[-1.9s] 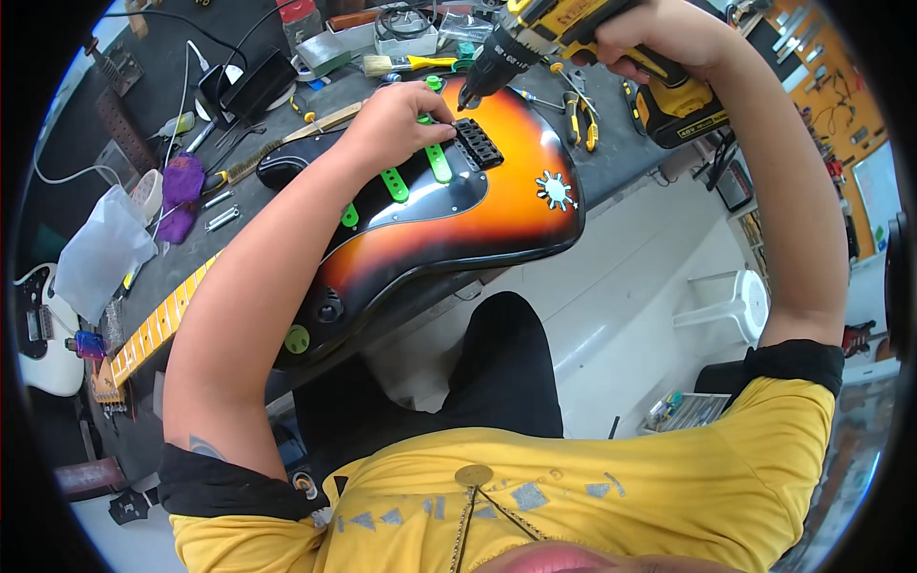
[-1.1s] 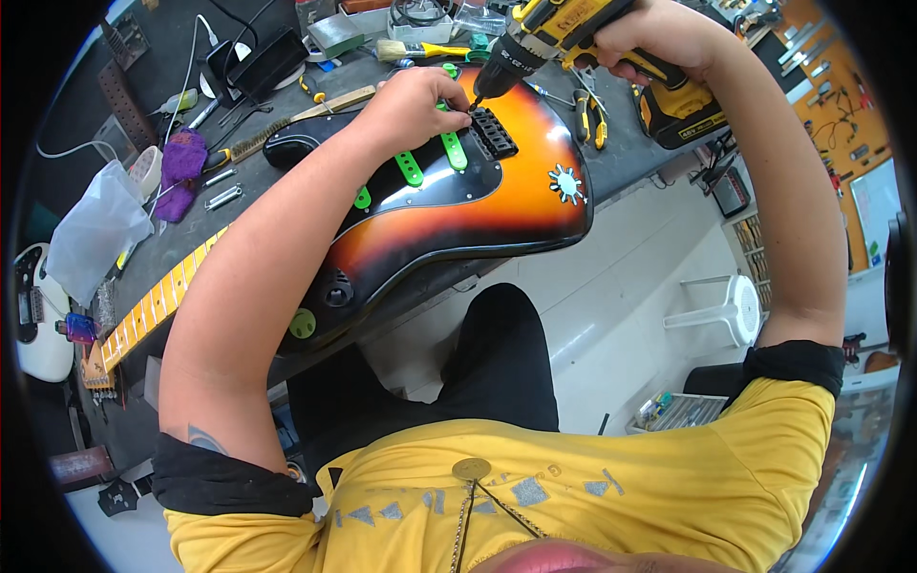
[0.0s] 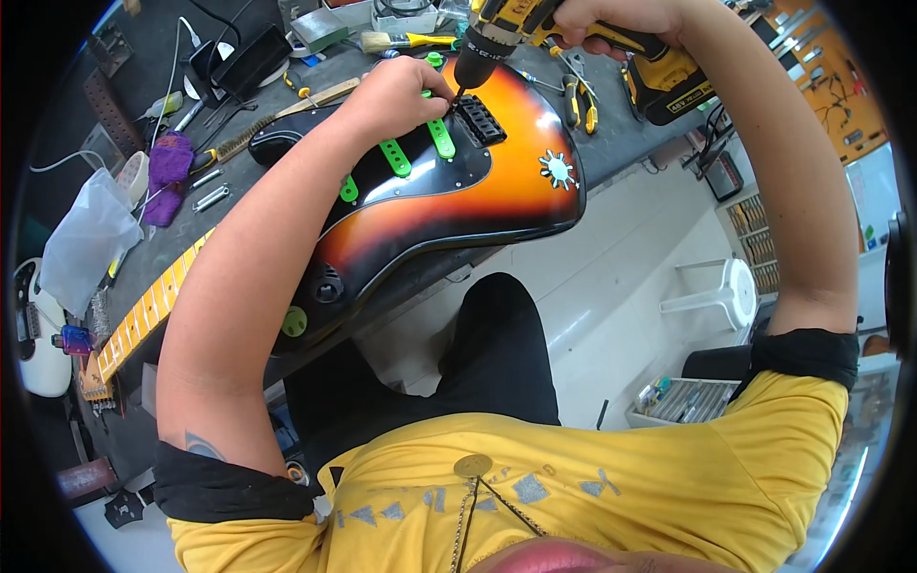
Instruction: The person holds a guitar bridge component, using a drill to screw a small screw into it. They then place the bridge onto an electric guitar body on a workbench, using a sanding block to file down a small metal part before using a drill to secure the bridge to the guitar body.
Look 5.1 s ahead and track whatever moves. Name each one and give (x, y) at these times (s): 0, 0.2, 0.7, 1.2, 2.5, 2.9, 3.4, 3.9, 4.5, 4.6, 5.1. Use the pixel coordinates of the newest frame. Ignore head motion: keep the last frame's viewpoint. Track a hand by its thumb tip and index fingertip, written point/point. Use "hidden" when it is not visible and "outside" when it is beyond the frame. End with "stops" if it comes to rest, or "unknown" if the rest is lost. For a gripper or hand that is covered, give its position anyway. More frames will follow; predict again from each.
yellow and black cordless drill: (590, 32) (582, 31) (583, 35) (682, 58) (613, 100) (619, 91) stops
small metal screw: (453, 103) (448, 103) (451, 104) hidden hidden hidden hidden hidden hidden hidden (178, 252)
left hand: (437, 106)/(443, 97) (433, 105)/(440, 97) (437, 104)/(445, 95) (433, 105)/(439, 99) (219, 114)/(221, 111) (196, 138)/(196, 130) (188, 178)/(184, 168) (245, 109)/(244, 100) (176, 202)/(177, 195) (170, 239)/(171, 233) (147, 375)/(135, 360)
right hand: (566, 42)/(553, 42) (560, 43)/(546, 42) (556, 44)/(543, 46) (620, 14)/(615, 17) (606, 118)/(606, 98) (311, 72)/(313, 64) (270, 105)/(273, 94) (285, 110)/(288, 96) (232, 149)/(238, 134) (210, 206)/(213, 193) (194, 223)/(194, 214)

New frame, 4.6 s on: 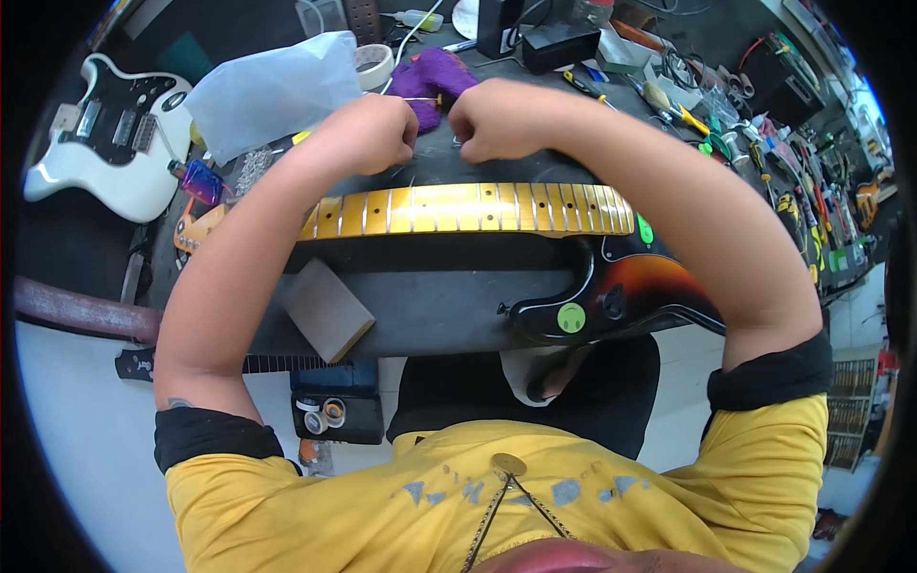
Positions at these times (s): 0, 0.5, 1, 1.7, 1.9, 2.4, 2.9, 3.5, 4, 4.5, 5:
grey sanding block: (328, 311) (328, 311) (344, 305) (339, 332) (345, 357) (362, 385) (338, 400) (344, 396) (329, 386) (347, 390) (346, 385)
small metal screw: hidden (401, 167) (401, 167) (375, 325) (370, 363) (369, 383) (368, 405) (374, 400) (379, 396) (370, 398) (386, 408)
left hand: (401, 150)/(400, 144) (322, 274)/(308, 249) (366, 339)/(332, 286) (280, 356)/(326, 273) (311, 386)/(336, 300) (329, 423)/(353, 332) (286, 440)/(318, 342) (309, 440)/(318, 344) (283, 420)/(307, 335) (313, 433)/(322, 342) (296, 414)/(327, 332)
right hand: (472, 149)/(473, 138) (440, 152)/(438, 143) (413, 157)/(405, 147) (394, 324)/(395, 306) (388, 356)/(399, 344) (408, 375)/(414, 369) (383, 403)/(383, 398) (377, 407)/(387, 407) (390, 397)/(383, 380) (386, 409)/(391, 405) (390, 414)/(392, 405)

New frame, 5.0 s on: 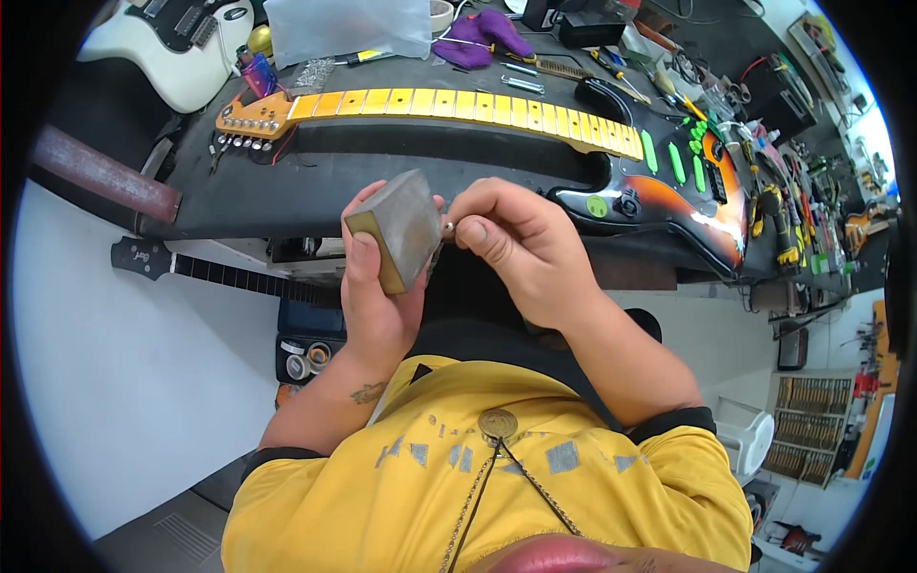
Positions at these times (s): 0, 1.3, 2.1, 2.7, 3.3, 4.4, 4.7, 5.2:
grey sanding block: (394, 229) (405, 232) (414, 233) (415, 238) (410, 237) (383, 221) (405, 231) (411, 232)
small metal screw: (449, 226) (433, 223) hidden hidden hidden (453, 221) (431, 226) (421, 234)
left hand: (350, 228)/(385, 182) (373, 251)/(386, 185) (400, 247)/(400, 188) (373, 233)/(413, 192) (374, 239)/(407, 194) (341, 231)/(371, 177) (377, 237)/(391, 183) (382, 250)/(397, 189)
right hand: (451, 233)/(448, 234) (438, 233)/(458, 236) (450, 228)/(454, 215) (437, 215)/(449, 217) (429, 214)/(458, 234) (457, 225)/(454, 227) (442, 227)/(456, 221) (436, 240)/(456, 242)

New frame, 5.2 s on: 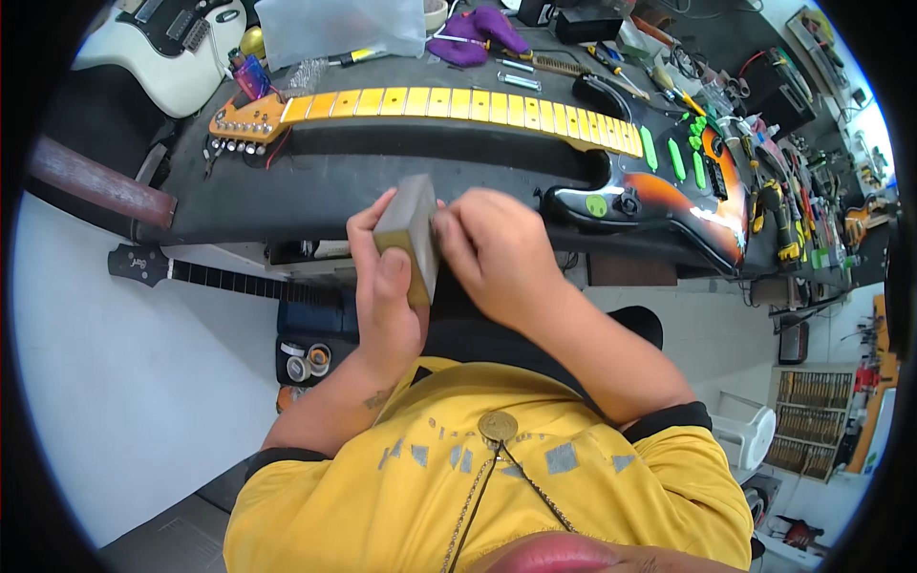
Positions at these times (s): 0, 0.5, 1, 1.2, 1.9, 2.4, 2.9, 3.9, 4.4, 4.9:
grey sanding block: (407, 236) (389, 235) (393, 233) (392, 237) (390, 228) (416, 234) (419, 238) (439, 243) (410, 207) (422, 174)
small metal screw: (417, 239) (407, 248) (455, 228) (419, 253) (469, 259) (441, 250) hidden hidden (456, 351) (579, 263)
left hand: (377, 257)/(392, 192) (364, 247)/(381, 188) (348, 238)/(387, 186) (355, 240)/(388, 193) (356, 230)/(379, 189) (386, 242)/(404, 188) (388, 254)/(405, 190) (428, 266)/(408, 199) (418, 225)/(386, 168) (557, 271)/(572, 250)
right hand: (433, 244)/(452, 246) (414, 244)/(440, 260) (460, 229)/(454, 234) (434, 260)/(445, 249) (479, 242)/(485, 280) (454, 253)/(467, 252) (446, 248)/(472, 261) (465, 232)/(484, 239) (463, 346)/(472, 331) (615, 250)/(588, 274)

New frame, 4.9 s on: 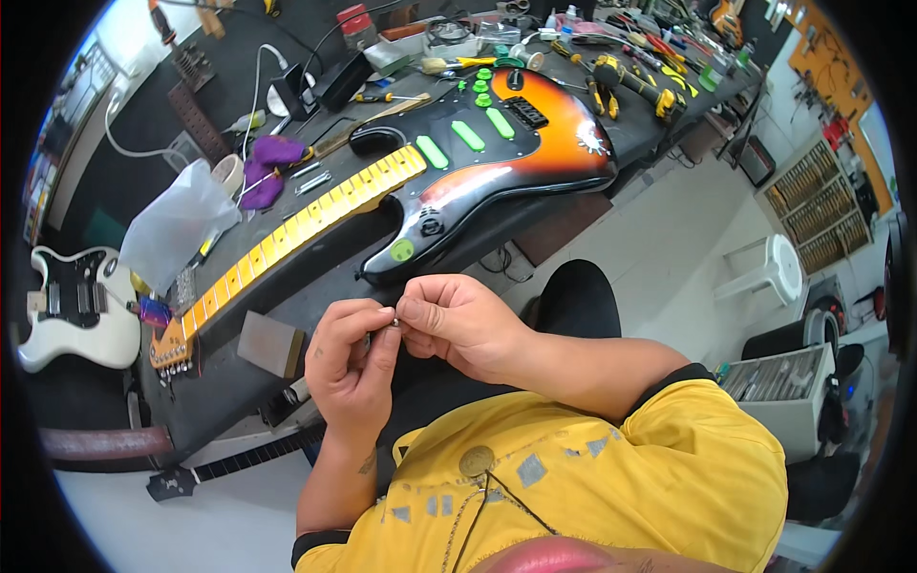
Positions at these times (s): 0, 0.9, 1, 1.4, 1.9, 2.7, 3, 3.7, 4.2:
yellow and black cordless drill: (633, 83) (619, 79) (628, 81) (679, 79) (639, 56) (624, 53) stops
small metal screw: (396, 322) (515, 109) (523, 121) (526, 128) (522, 116) stops
left hand: (390, 337)/(384, 317) (513, 116)/(511, 109) (515, 120)/(513, 114) (518, 128)/(516, 121) (519, 126)/(513, 111) (522, 126)/(517, 113) stops
right hand: (408, 294)/(410, 324) (618, 89)/(622, 72) (623, 85)/(624, 72) (650, 48)/(655, 52) (621, 72)/(611, 66) (606, 69)/(602, 68) (599, 67)/(593, 66) stops

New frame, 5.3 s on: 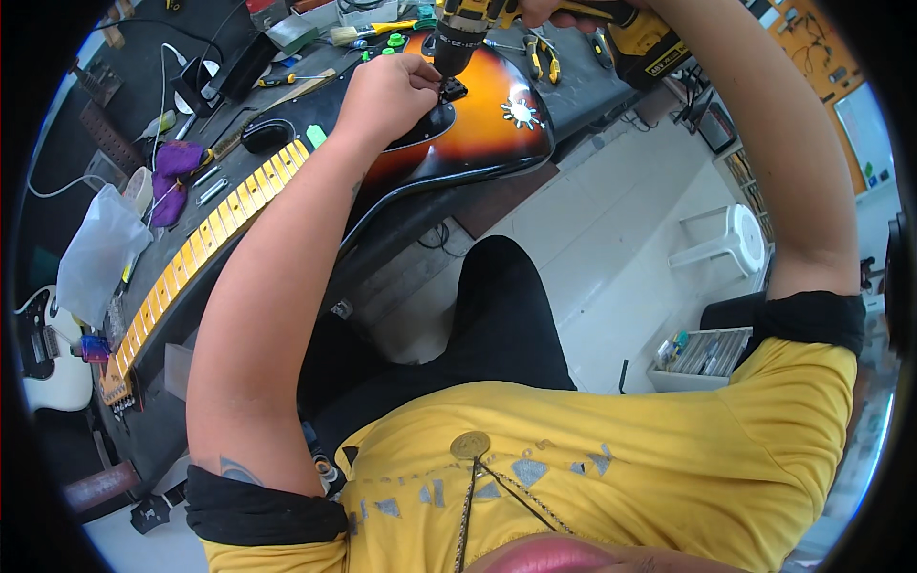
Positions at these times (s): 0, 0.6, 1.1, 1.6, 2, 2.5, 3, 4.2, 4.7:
yellow and black cordless drill: (570, 14) (575, 32) (573, 32) (572, 31) (570, 30) (573, 31) (578, 34) (579, 48) (578, 52)
left hand: (424, 91)/(431, 79) (414, 87)/(427, 77) (417, 87)/(430, 77) (376, 63)/(389, 44) (384, 64)/(397, 48) (388, 62)/(399, 49) (391, 61)/(402, 49) (397, 78)/(402, 60) (194, 241)/(193, 227)
right hand: (534, 26)/(518, 25) (532, 30)/(526, 31) (518, 36)/(511, 34) (518, 34)/(505, 31) (517, 32)/(500, 31) (525, 32)/(508, 29) (526, 36)/(510, 34) (585, 56)/(588, 43) (590, 181)/(589, 166)

